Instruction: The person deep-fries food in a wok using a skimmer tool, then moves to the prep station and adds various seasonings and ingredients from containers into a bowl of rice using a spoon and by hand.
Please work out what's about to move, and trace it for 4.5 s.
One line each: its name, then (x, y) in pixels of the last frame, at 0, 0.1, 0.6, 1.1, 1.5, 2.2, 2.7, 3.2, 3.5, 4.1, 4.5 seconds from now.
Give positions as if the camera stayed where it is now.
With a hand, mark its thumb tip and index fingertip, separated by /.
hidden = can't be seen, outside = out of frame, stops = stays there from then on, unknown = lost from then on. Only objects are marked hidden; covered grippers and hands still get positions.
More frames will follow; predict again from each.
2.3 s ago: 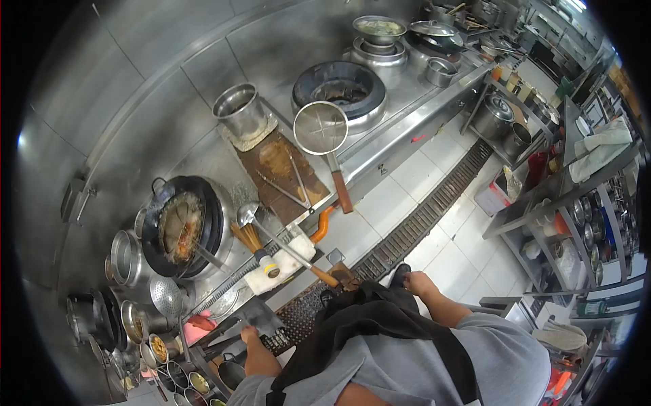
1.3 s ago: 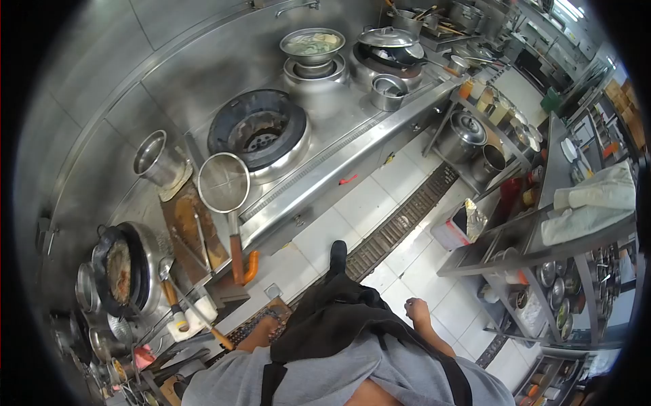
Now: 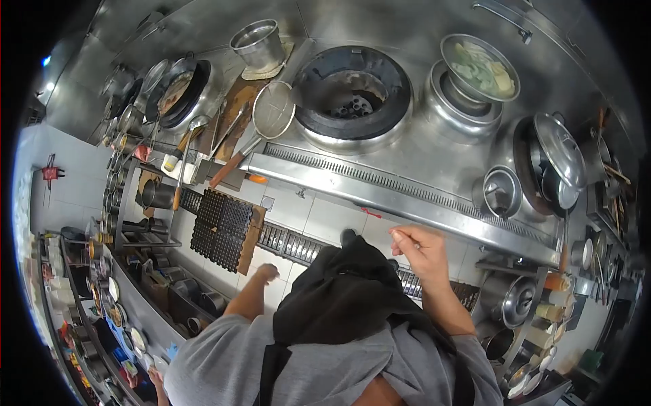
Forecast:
left hand: (275, 279)/(277, 275) (286, 279)/(286, 276) (286, 245)/(286, 242) (292, 248)/(293, 245) (298, 222)/(298, 220) (299, 245)/(298, 241) (279, 255)/(281, 254) (297, 216)/(299, 215) (315, 241)/(318, 240) (365, 226)/(362, 223) (371, 227)/(366, 223)
right hand: (397, 236)/(394, 234) (396, 234)/(392, 236) (430, 229)/(428, 235) (434, 178)/(434, 183) (497, 90)/(494, 82) (442, 256)/(444, 261) (402, 231)/(410, 236) (429, 272)/(433, 277) (460, 255)/(458, 262) (484, 271)/(482, 276) (478, 260)/(478, 265)

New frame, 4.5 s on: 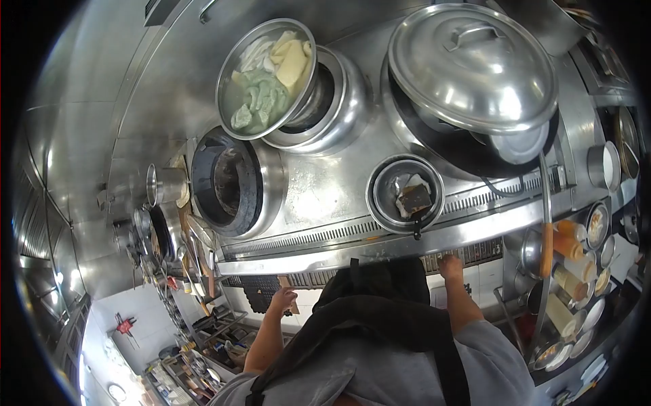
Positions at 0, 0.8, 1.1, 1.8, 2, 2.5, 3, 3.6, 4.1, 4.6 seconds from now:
left hand: (295, 294)/(295, 288) (302, 325)/(302, 318) (301, 343)/(300, 337) (320, 353)/(322, 348) (286, 337)/(287, 332) (307, 358)/(311, 358) (317, 361)/(316, 356) (271, 362)/(274, 361) (252, 384)/(256, 387) (256, 398)/(261, 403)
right hand: (439, 259)/(444, 262) (422, 272)/(427, 272) (392, 299)/(400, 296) (320, 304)/(327, 300) (329, 289)/(333, 283) (261, 300)/(264, 295) (252, 304)/(254, 301) (233, 323)/(234, 318) (219, 338)/(219, 336) (210, 337)/(210, 334)

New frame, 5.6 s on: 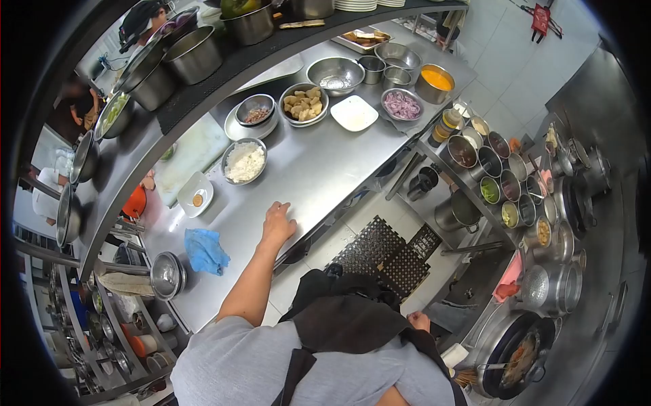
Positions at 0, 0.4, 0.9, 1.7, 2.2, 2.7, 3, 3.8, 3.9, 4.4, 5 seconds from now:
steel bowl of fried chunks: (303, 104) (303, 104) (303, 104) (300, 95) (296, 89) (303, 101) (303, 101) hidden hidden hidden hidden
left hand: (290, 223)/(288, 205) (314, 219)/(308, 197) (310, 142)/(302, 136) (286, 102)/(286, 103) (281, 97)/(280, 97) (314, 129)/(313, 137) (382, 171)/(379, 171) (397, 190)/(397, 190) (386, 193)/(386, 192) (416, 221)/(416, 219) (461, 228)/(460, 226)
right hand: (410, 316)/(410, 319) (444, 313)/(444, 315) (445, 269)/(446, 272) (446, 251)/(446, 255) (441, 240)/(440, 243) (445, 242)/(444, 245) (442, 248)/(441, 250) (412, 309)/(410, 309) (425, 308)/(423, 308) (429, 336)/(424, 337) (420, 343)/(420, 346)

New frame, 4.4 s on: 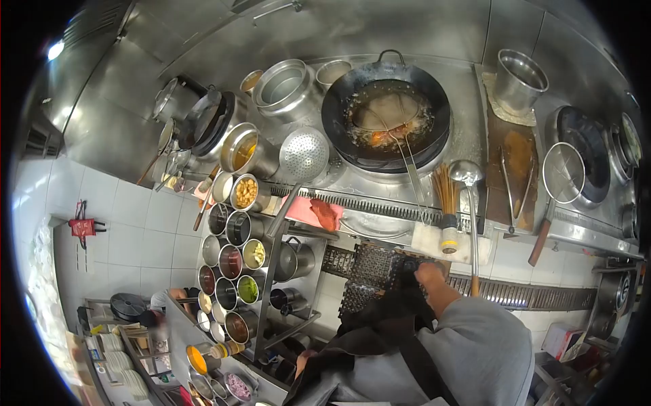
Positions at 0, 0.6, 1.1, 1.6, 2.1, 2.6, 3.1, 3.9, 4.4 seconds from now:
wire mesh skimmer with metal handle: (389, 115) (389, 115) (389, 115) (389, 115) (389, 115) (389, 112) (382, 78) (406, 87) (407, 105)
left hand: (316, 354)/(314, 351) (296, 316)/(295, 312) (286, 320)/(286, 317) (288, 317)/(288, 312) (298, 308)/(297, 303) (305, 313)/(305, 312) stops
right hand: (417, 273)/(421, 273) (430, 254)/(433, 249) (434, 251)/(438, 246) (431, 253)/(436, 247) (428, 268)/(434, 267) (422, 188)/(425, 174) (417, 186)/(420, 174) (419, 195)/(424, 183) (411, 209)/(413, 199)

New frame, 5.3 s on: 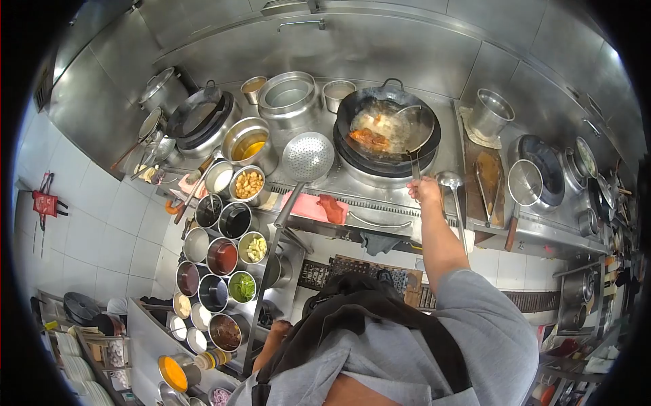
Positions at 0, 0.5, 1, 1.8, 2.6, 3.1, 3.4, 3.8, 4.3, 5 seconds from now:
wire mesh skimmer with metal handle: (410, 128) (416, 128) (403, 106) (387, 121) (387, 120) (365, 103) (361, 99) (366, 103) (360, 107) (375, 126)
left hand: (291, 330)/(293, 326) (296, 315)/(296, 312) (294, 324)/(294, 321) (292, 322)/(293, 318) (296, 325)/(298, 323) (289, 332)/(296, 327) (297, 329)/(299, 326) (299, 325)/(300, 322) (294, 331)/(299, 325) (294, 322)/(296, 319)
right hand: (414, 182)/(413, 180) (423, 188)/(422, 186) (430, 185)/(427, 180) (422, 192)/(419, 183) (422, 172)/(418, 165) (409, 157)/(406, 155) (408, 153)/(403, 152) (402, 154)/(398, 153) (416, 170)/(411, 166) (439, 192)/(434, 184)

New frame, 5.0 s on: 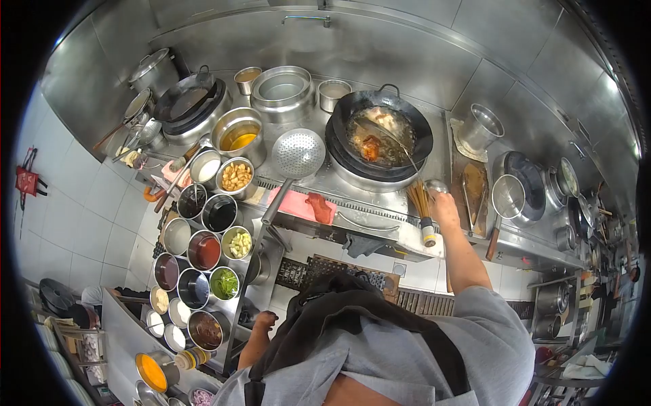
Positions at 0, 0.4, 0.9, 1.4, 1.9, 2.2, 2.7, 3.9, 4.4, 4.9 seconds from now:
wire mesh skimmer with metal handle: (376, 129) (378, 124) (384, 104) (375, 102) (369, 136) (388, 148) (401, 131) (374, 122) (366, 121) (367, 119)
left hand: (275, 322)/(277, 319) (279, 318)/(279, 316) (281, 326)/(281, 326) (281, 321)/(282, 320) (283, 327)/(283, 325) (280, 327)/(280, 325) (276, 314)/(277, 311) (280, 305)/(281, 305) (279, 328)/(279, 328) (282, 313)/(282, 312)
right hand: (433, 199)/(429, 191) (423, 191)/(420, 186) (431, 160)/(427, 153) (429, 165)/(425, 154) (437, 187)/(431, 178) (456, 200)/(451, 191) (460, 190)/(457, 183) (433, 186)/(430, 177) (424, 189)/(421, 181) (408, 177)/(406, 170)

